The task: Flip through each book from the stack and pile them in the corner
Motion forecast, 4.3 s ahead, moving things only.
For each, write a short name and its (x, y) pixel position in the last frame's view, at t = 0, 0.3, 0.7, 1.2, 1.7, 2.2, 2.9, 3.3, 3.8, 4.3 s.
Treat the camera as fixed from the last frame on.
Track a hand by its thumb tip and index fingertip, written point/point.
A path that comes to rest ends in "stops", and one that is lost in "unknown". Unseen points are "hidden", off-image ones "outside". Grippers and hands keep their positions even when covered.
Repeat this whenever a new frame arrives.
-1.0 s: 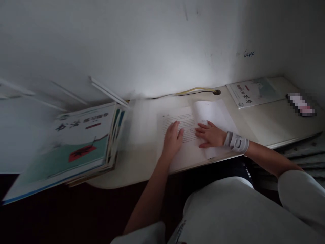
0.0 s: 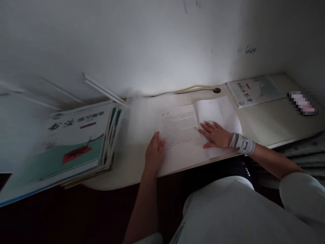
pink history textbook: (198, 134) (198, 133) (199, 132) (200, 133) (204, 134) (202, 134) (206, 133) (206, 131) (207, 132) (217, 127)
clear plastic book cover: (188, 136) (188, 135) (189, 134) (189, 136) (193, 137) (193, 136) (195, 135) (196, 134) (201, 133) (215, 127)
left hand: (163, 140)/(159, 132) (164, 141)/(160, 132) (165, 141)/(161, 133) (165, 141)/(158, 132) (167, 141)/(160, 132) (167, 141)/(161, 132) (168, 141)/(160, 133) (171, 142)/(162, 133) (228, 151)/(228, 138) (205, 156)/(198, 137)
right hand: (204, 149)/(200, 131) (221, 160)/(213, 141) (225, 147)/(216, 139) (225, 145)/(216, 138) (227, 146)/(219, 139) (202, 132)/(199, 123) (208, 135)/(206, 123) (240, 152)/(234, 138) (259, 115)/(252, 115) unknown

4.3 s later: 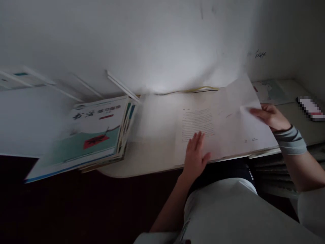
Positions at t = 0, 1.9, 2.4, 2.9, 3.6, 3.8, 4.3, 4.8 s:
pink history textbook: (223, 125) (218, 103) (233, 107) (217, 108) (208, 105) (199, 129) (217, 148) (237, 128)
clear plastic book cover: (221, 127) (215, 104) (235, 105) (217, 106) (205, 101) (189, 119) (204, 131) (183, 135)
left hand: (210, 153)/(204, 134) (177, 126)/(184, 108) (210, 155)/(203, 136) (194, 128)/(193, 124) (192, 124)/(187, 125) (197, 110)/(188, 127) (206, 95)/(208, 107) (156, 127)/(152, 121)

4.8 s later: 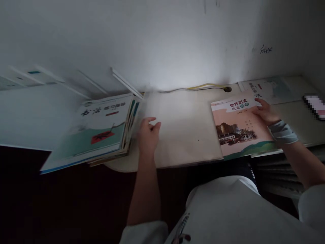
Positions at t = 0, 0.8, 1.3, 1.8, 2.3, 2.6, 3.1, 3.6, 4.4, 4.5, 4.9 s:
pink history textbook: (240, 127) (237, 127) (238, 126) (237, 126) (238, 126) (238, 126) (233, 125) (232, 127) (226, 126) (225, 126) (235, 123)
clear plastic book cover: (185, 132) (193, 130) (193, 130) (193, 129) (193, 129) (193, 129) (193, 129) (193, 129) (180, 132) stops
left hand: (159, 124)/(156, 118) (216, 135)/(209, 123) unknown
right hand: (252, 111)/(253, 100) (214, 128)/(211, 121) (216, 128)/(213, 119) (244, 120)/(248, 111) (255, 121)/(256, 117) (254, 121)/(252, 113) (215, 132)/(211, 118) (207, 134)/(205, 122) (205, 152)/(196, 140) (211, 161)/(200, 150) (227, 142)/(216, 138)

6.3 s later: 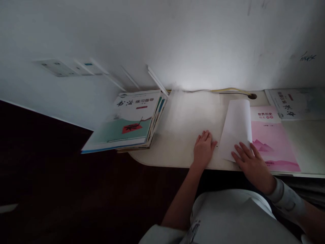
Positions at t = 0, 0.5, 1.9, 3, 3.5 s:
pink history textbook: (255, 137) (255, 136) (250, 137) (245, 137) (246, 137)
clear plastic book cover: (209, 135) (210, 135) (215, 136) (230, 137) (232, 136)
left hand: (215, 141)/(211, 134) (211, 139)/(211, 138) (213, 140)/(211, 133) (243, 175)/(245, 154) (234, 166)/(238, 155)
right hand: (238, 161)/(232, 154) (235, 157)/(229, 151) (229, 131)/(226, 122) (220, 106)/(221, 106) (230, 105)/(230, 105)

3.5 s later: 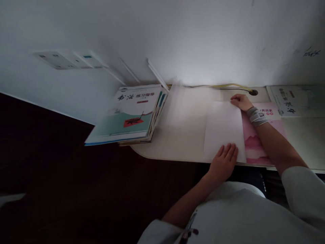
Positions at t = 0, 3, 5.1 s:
pink history textbook: (245, 133) (269, 129) (258, 148)
clear plastic book cover: (231, 132) (269, 128) (257, 146)
left hand: (232, 161)/(237, 150) (280, 137)/(275, 113) (242, 113)/(240, 113)
right hand: (231, 101)/(230, 101) (249, 125)/(254, 104) (303, 141)/(302, 145)

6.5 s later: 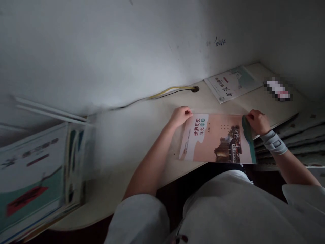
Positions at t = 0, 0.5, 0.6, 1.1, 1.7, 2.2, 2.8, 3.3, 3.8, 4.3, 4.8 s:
pink history textbook: (217, 138) (214, 133) (212, 132) (211, 132) (210, 133) (213, 132) (212, 130) (210, 131) (209, 130) (213, 132) (213, 134)
clear plastic book cover: (216, 136) (213, 131) (211, 131) (210, 130) (209, 132) (212, 131) (211, 128) (210, 130) (209, 129) (213, 132) (213, 133)
left hand: (192, 115)/(191, 116) (181, 116)/(182, 118) (178, 116)/(179, 118) (224, 141)/(219, 125) (220, 140)/(217, 125) (190, 128)/(182, 118) (176, 117)/(173, 111) (174, 116)/(174, 112) (175, 115)/(173, 119) (206, 120)/(202, 110) (207, 122)/(203, 111)
right hand: (248, 117)/(247, 118) (235, 105)/(233, 106) (232, 104)/(231, 104) (230, 102)/(227, 100) (199, 126)/(197, 114) (224, 116)/(223, 106) (231, 100)/(232, 95) (232, 98)/(232, 97) (229, 98)/(231, 102) (225, 103)/(227, 103) (201, 123)/(199, 111)

